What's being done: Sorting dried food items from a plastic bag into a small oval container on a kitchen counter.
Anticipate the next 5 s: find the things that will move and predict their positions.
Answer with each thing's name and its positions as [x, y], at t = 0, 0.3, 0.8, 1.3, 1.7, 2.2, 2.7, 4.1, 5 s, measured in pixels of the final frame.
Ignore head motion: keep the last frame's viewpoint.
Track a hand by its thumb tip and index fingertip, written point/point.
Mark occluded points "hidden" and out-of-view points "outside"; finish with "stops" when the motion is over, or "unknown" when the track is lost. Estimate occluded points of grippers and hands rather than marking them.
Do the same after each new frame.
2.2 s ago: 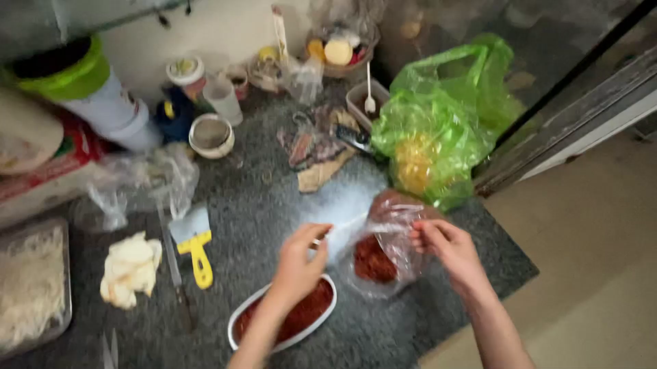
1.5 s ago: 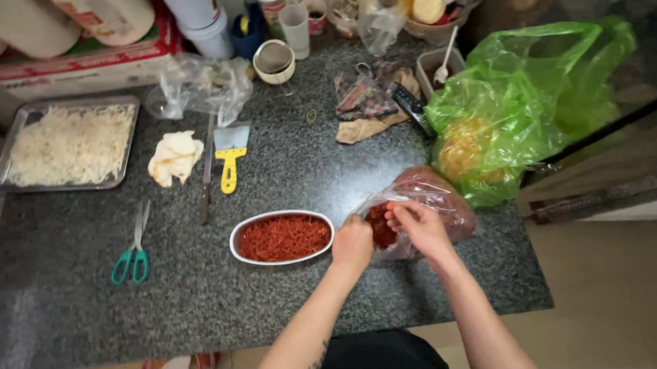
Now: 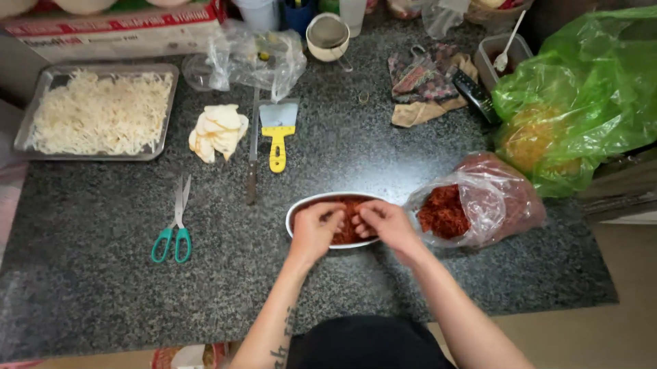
left hand: [338, 217]/[342, 209] [327, 213]/[337, 210] [361, 226]/[360, 213] [346, 219]/[351, 215] [349, 216]/[351, 210] [348, 219]/[348, 216] [350, 222]/[351, 218] [336, 222]/[338, 218] [351, 223]/[352, 218]
right hand: [364, 210]/[358, 209] [374, 203]/[364, 207] [369, 216]/[364, 209] [362, 216]/[356, 211] [357, 218]/[355, 217] [358, 217]/[353, 225] [358, 216]/[355, 221] [371, 220]/[361, 205] [355, 219]/[356, 215]

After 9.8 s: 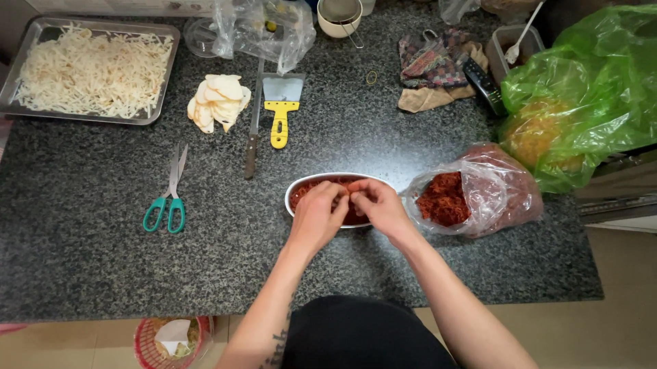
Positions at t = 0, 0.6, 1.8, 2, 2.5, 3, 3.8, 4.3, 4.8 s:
clear plastic bag of red shredded dried food: [474, 192] [474, 192] [474, 192] [474, 192] [506, 190] [508, 190] [487, 193] stops
clump of red shredded dried food: hidden hidden hidden hidden hidden [451, 204] [365, 195] [356, 196] [356, 196]
left hand: [346, 201]/[346, 197] [311, 198]/[319, 194] [329, 194]/[332, 190] [376, 189]/[380, 182] [441, 204]/[439, 203] [442, 206]/[442, 206] [367, 207]/[368, 196] [352, 202]/[358, 193] [353, 204]/[354, 199]
right hand: [352, 197]/[350, 188] [373, 198]/[369, 194] [418, 189]/[410, 181] [478, 181]/[468, 173] [504, 183]/[493, 177] [504, 183]/[493, 175] [373, 190]/[364, 186] [359, 198]/[358, 189] [363, 195]/[359, 191]

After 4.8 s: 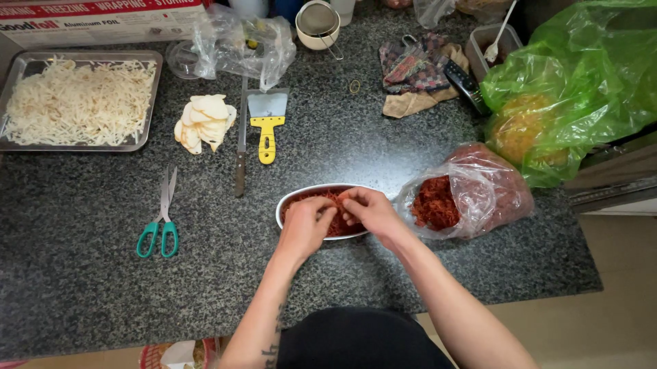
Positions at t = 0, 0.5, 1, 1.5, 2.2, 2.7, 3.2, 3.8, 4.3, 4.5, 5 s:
left hand: [334, 213]/[336, 208] [326, 213]/[331, 203] [327, 213]/[331, 202] [324, 210]/[328, 198] [328, 225]/[325, 220] [322, 216]/[315, 218] [339, 213]/[337, 210] [338, 209]/[337, 202] [335, 216]/[332, 216] [339, 213]/[335, 214] [334, 207]/[335, 208]
right hand: [345, 202]/[342, 199] [337, 209]/[337, 205] [337, 209]/[336, 210] [341, 207]/[339, 206] [361, 194]/[355, 189] [364, 192]/[355, 190] [359, 192]/[356, 195] [349, 201]/[347, 204] [346, 206]/[345, 207] [351, 201]/[348, 206] [349, 201]/[346, 205]

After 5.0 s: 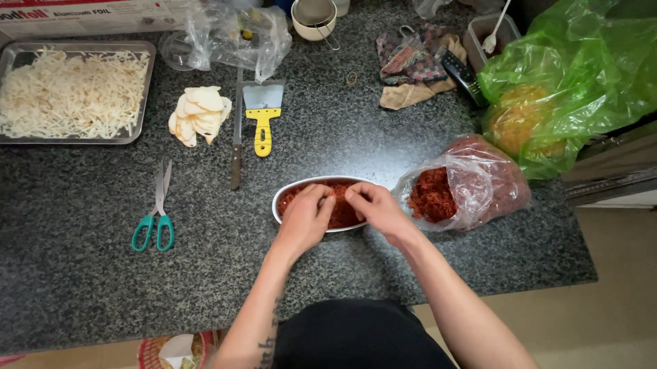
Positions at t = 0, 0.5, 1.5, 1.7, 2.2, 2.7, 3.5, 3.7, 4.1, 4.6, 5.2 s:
right hand: [347, 195]/[344, 199] [347, 194]/[343, 197] [347, 190]/[345, 198] [355, 182]/[350, 187] [346, 192]/[343, 196] [342, 195]/[338, 200] [359, 188]/[344, 181] [350, 194]/[343, 182] [342, 200]/[335, 180] [343, 197]/[339, 196] [341, 204]/[338, 206]

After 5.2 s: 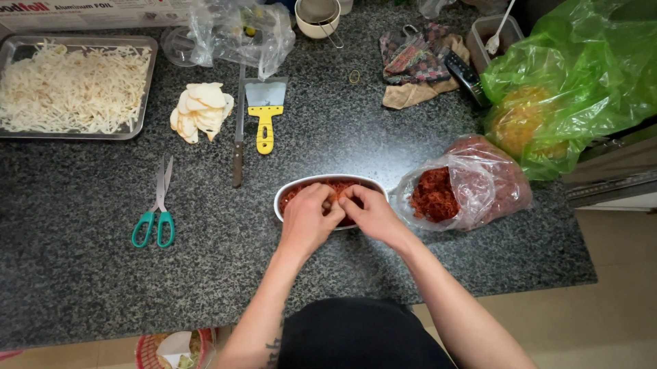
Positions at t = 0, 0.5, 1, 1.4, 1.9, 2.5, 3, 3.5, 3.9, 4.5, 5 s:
left hand: [337, 206]/[332, 205] [319, 201]/[316, 196] [337, 202]/[336, 197] [340, 205]/[335, 201] [340, 203]/[336, 200] [337, 201]/[337, 197] [339, 200]/[337, 199] [333, 197]/[333, 193] [327, 198]/[329, 194] [337, 201]/[336, 199] [336, 200]/[337, 195]
right hand: [342, 203]/[339, 204] [348, 198]/[345, 199] [347, 200]/[346, 196] [340, 207]/[342, 200] [344, 206]/[348, 201] [345, 203]/[348, 199] [344, 201]/[347, 200] [348, 193]/[349, 192] [349, 201]/[353, 198] [343, 203]/[342, 199] [344, 203]/[344, 200]

